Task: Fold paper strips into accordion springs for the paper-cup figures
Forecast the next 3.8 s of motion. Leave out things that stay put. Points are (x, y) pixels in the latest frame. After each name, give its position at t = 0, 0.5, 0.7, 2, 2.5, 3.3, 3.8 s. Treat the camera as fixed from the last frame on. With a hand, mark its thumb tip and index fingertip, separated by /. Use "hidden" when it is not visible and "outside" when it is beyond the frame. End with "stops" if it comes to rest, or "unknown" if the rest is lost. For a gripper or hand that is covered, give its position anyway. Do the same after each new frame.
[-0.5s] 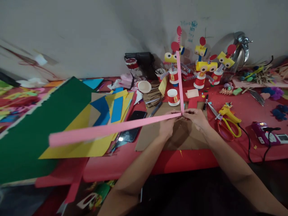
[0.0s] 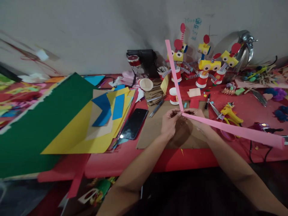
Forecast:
pink paper strip: (175, 77) (168, 85) (157, 85) (152, 103) (152, 110) (147, 114) (152, 112)
pink paper strip: (227, 128) (225, 97) (210, 91) (198, 84) (190, 75) (181, 76) (180, 77)
right hand: (181, 115)/(180, 114) (180, 116)/(179, 114) (181, 114)/(179, 114) (183, 109)/(183, 114) stops

